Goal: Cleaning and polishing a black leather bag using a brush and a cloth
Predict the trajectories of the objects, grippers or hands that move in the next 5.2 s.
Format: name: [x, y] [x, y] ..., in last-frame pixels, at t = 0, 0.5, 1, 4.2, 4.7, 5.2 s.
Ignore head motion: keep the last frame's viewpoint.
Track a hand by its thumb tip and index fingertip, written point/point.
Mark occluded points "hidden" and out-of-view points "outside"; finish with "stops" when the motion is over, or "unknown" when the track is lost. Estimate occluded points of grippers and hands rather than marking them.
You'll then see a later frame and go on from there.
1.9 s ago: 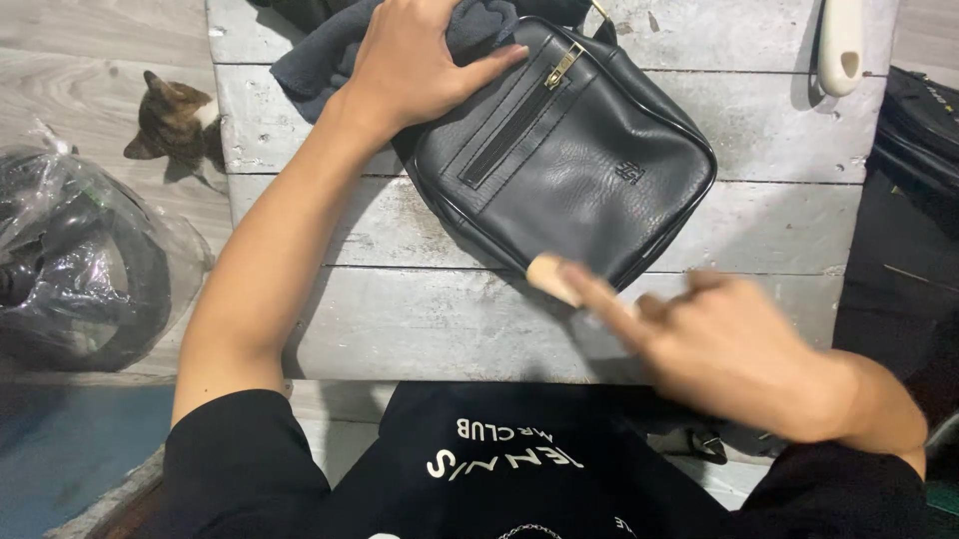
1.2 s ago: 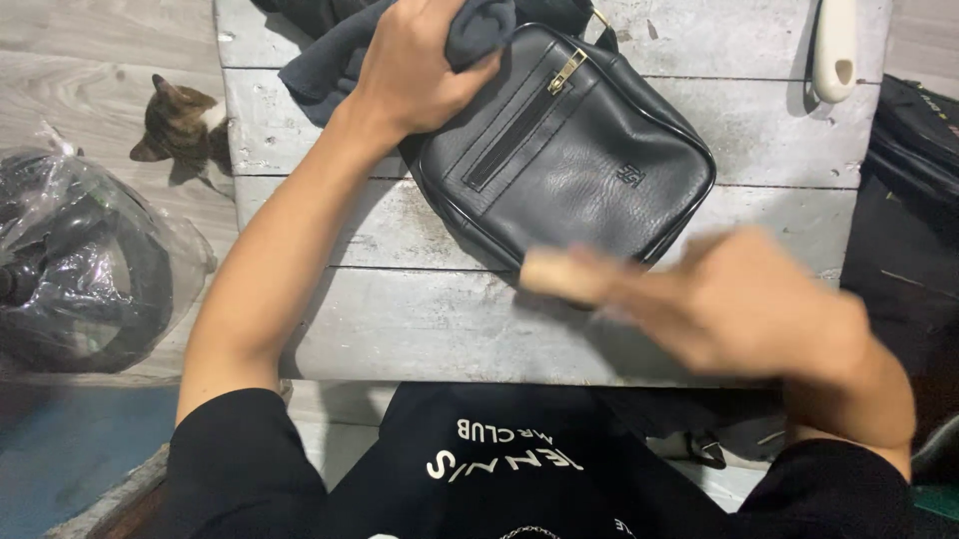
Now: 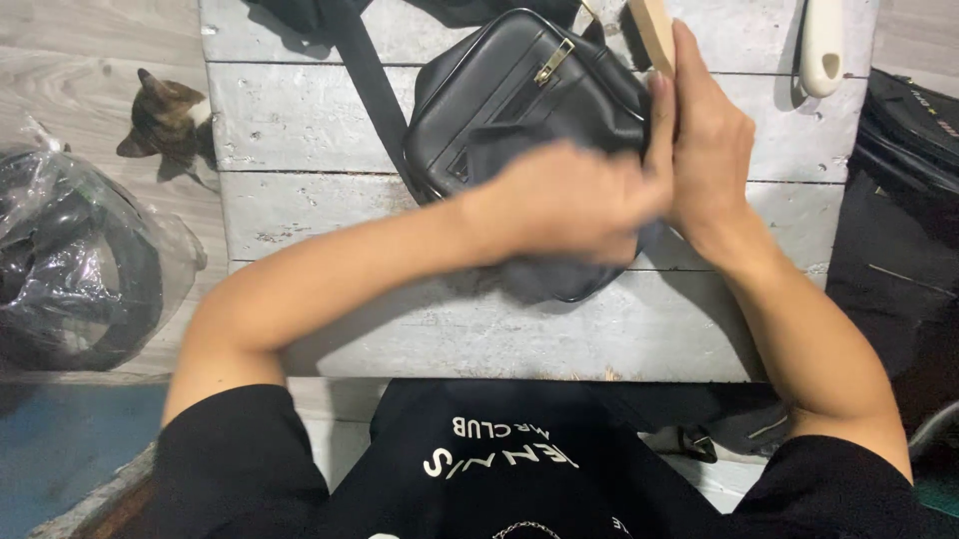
black leather bag: [539, 127] [565, 165] [544, 191] stops
dark grey cloth: [547, 187] [496, 189] [385, 110] [398, 147] stops
wooden brush: [653, 37] [638, 43] [679, 29] [637, 118] stops
grey wooden plank table: [532, 192] [532, 192] [532, 192] [530, 212] [533, 213] [531, 200]
left hand: [652, 224]/[659, 138] [548, 184]/[542, 136] [387, 106]/[358, 15] [315, 151]/[321, 153] [315, 146]/[321, 144] [326, 149]/[325, 146]
right hand: [660, 82]/[677, 25] [648, 91]/[670, 31] [697, 58]/[709, 22] unknown

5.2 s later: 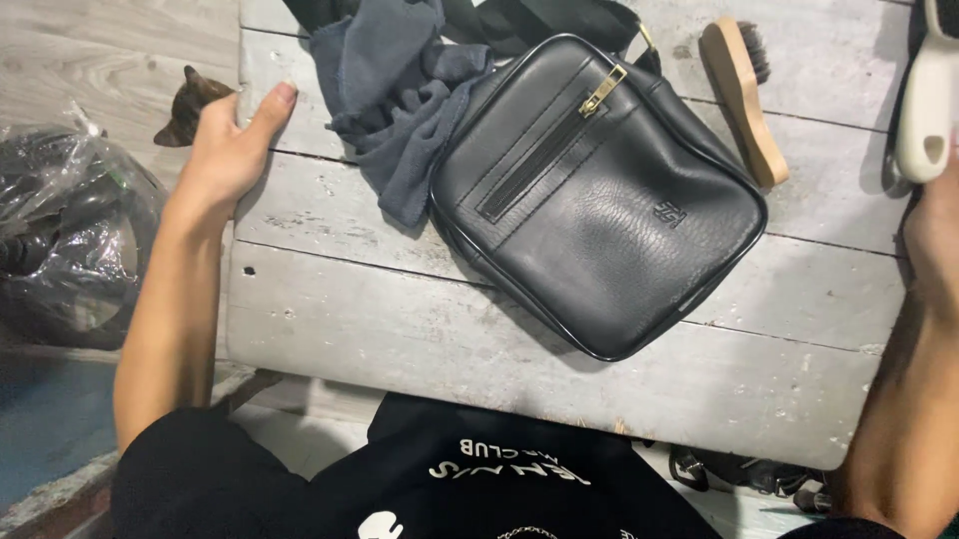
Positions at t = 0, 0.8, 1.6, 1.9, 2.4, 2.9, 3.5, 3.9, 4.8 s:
dark grey cloth: [393, 105] [393, 105] [393, 105] [393, 105] [393, 105] [416, 91] [442, 99] [445, 103] hidden
wooden brush: [745, 99] [745, 99] [745, 99] [745, 99] [745, 99] [755, 98] [635, 210] [667, 174] [598, 242]
grey wooden plank table: [577, 202] [584, 160] [549, 171] [549, 174] [575, 174] stops
left hand: [288, 88]/[294, 87] [274, 71]/[288, 77] [264, 68]/[263, 81] [254, 68]/[275, 87] [425, 94]/[402, 25] [520, 59]/[500, 38] [464, 26]/outside [441, 62]/outside unknown
right hand: [958, 136]/[928, 112] [954, 131]/[917, 163] [946, 133]/[920, 177] [948, 138]/[922, 176] outside [725, 126]/[780, 101] [648, 235]/[659, 183] [671, 206]/[666, 170] [638, 242]/[623, 209]

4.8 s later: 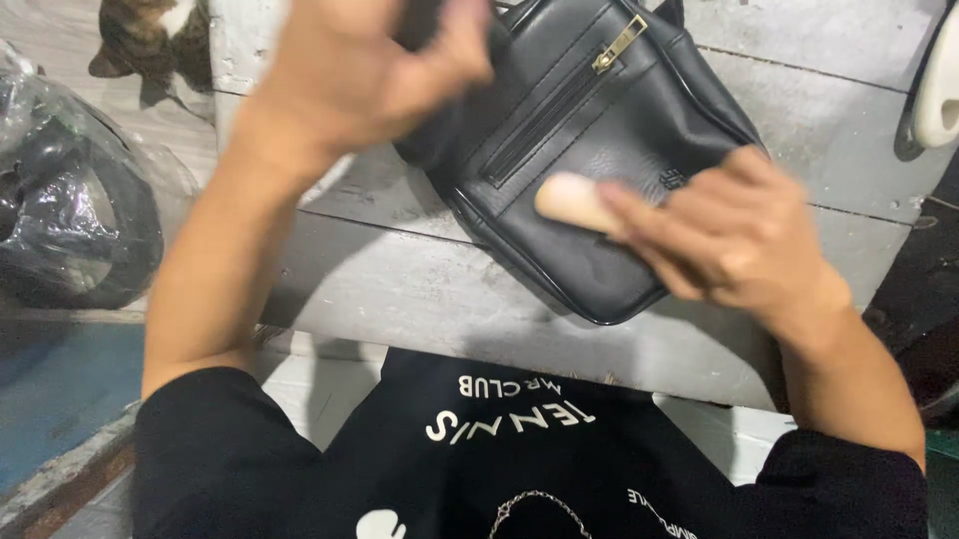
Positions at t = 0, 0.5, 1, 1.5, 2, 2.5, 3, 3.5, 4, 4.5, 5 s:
black leather bag: [596, 153] [597, 151] [597, 149] [598, 147] [591, 158] [589, 158] [595, 149] [581, 158] [585, 156] [582, 169] [577, 163]
dark grey cloth: hidden hidden hidden [484, 49] [484, 55] [485, 51] [481, 56] [486, 58] [484, 49] [533, 53] [446, 57]
wooden brush: [592, 207] [622, 176] [583, 133] [536, 201] [596, 115] [608, 119] [541, 216] [579, 134] [649, 43] [655, 26] [660, 40]
right hand: [631, 208]/[616, 177] [662, 196]/[650, 164] [623, 174]/[576, 140] [595, 203]/[548, 176] [624, 161]/[590, 126] [639, 164]/[594, 141] [601, 214]/[559, 186] [624, 160]/[583, 123] [684, 98]/[660, 51] [677, 73]/[691, 6] [676, 113]/[688, 39]

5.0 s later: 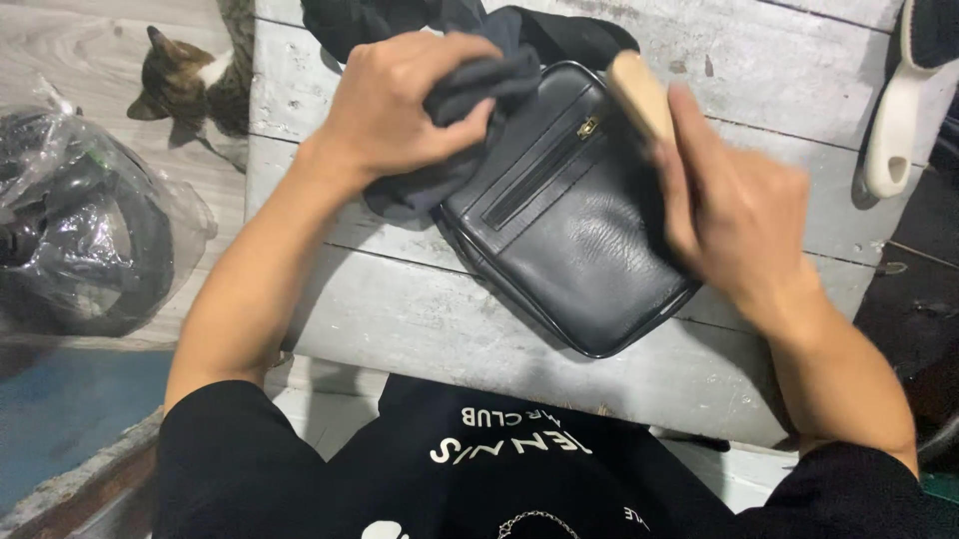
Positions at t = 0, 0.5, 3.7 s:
black leather bag: [572, 207] [590, 184] [597, 167]
dark grey cloth: [457, 112] [438, 120] [433, 127]
wooden brush: [644, 105] [550, 262] [628, 138]
left hand: [490, 114]/[499, 73] [487, 115]/[461, 77] [490, 95]/[474, 43]
right hand: [657, 164]/[665, 105] [581, 274]/[570, 233] [649, 156]/[646, 122]

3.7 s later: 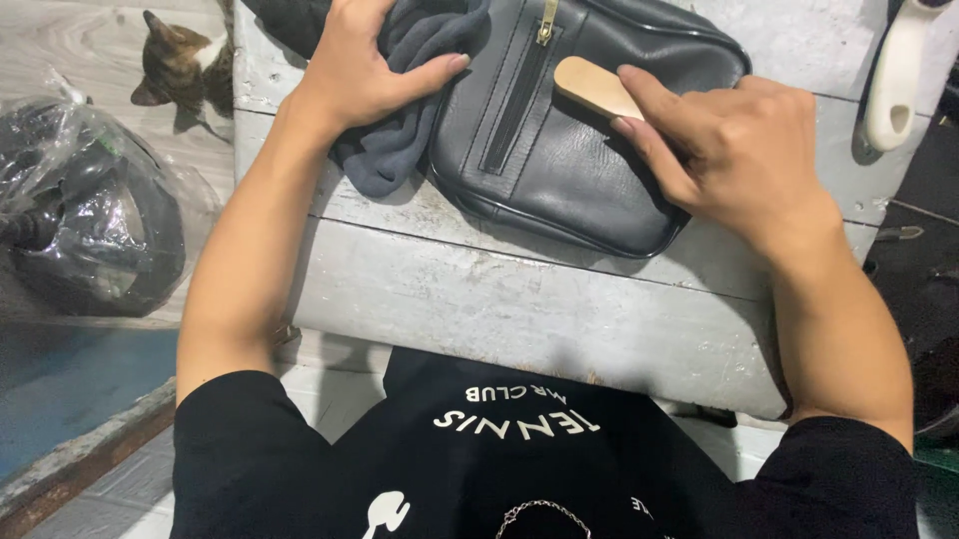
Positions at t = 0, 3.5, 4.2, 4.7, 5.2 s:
black leather bag: [577, 127] hidden [577, 186] [573, 203] [570, 207]
dark grey cloth: [408, 93] hidden [498, 126] [452, 222] [465, 147]
wooden brush: [607, 94] [585, 137] [626, 97] [603, 69] [565, 157]
right hand: [629, 113]/[626, 77] [602, 179]/[592, 140] [652, 155]/[650, 123] [623, 103]/[628, 52] [575, 196]/[556, 163]

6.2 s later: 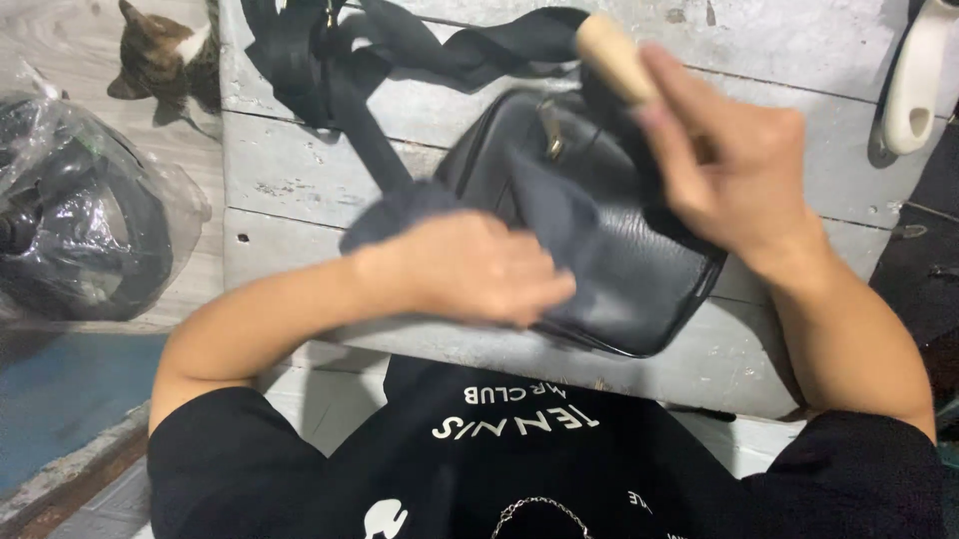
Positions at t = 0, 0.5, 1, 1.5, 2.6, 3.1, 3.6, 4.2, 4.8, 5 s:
dark grey cloth: [502, 225] [498, 179] [487, 167] [464, 159] [455, 155] stops
wooden brush: [623, 66] [593, 79] [547, 214] [556, 184] [505, 281] [547, 184] [517, 256] [517, 246] [557, 177] [512, 275]
left hand: [541, 280]/[536, 260] [532, 238]/[546, 183] [526, 227]/[501, 180] [521, 161]/[490, 72] [484, 150]/[485, 87] stops
right hand: [657, 107]/[656, 53] [623, 121]/[614, 67] [595, 239]/[580, 199] [585, 219]/[546, 189] [555, 283]/[510, 254] [580, 221]/[549, 186] [587, 253]/[531, 231] [566, 261]/[528, 225] [606, 214]/[563, 180] [569, 279]/[518, 252]

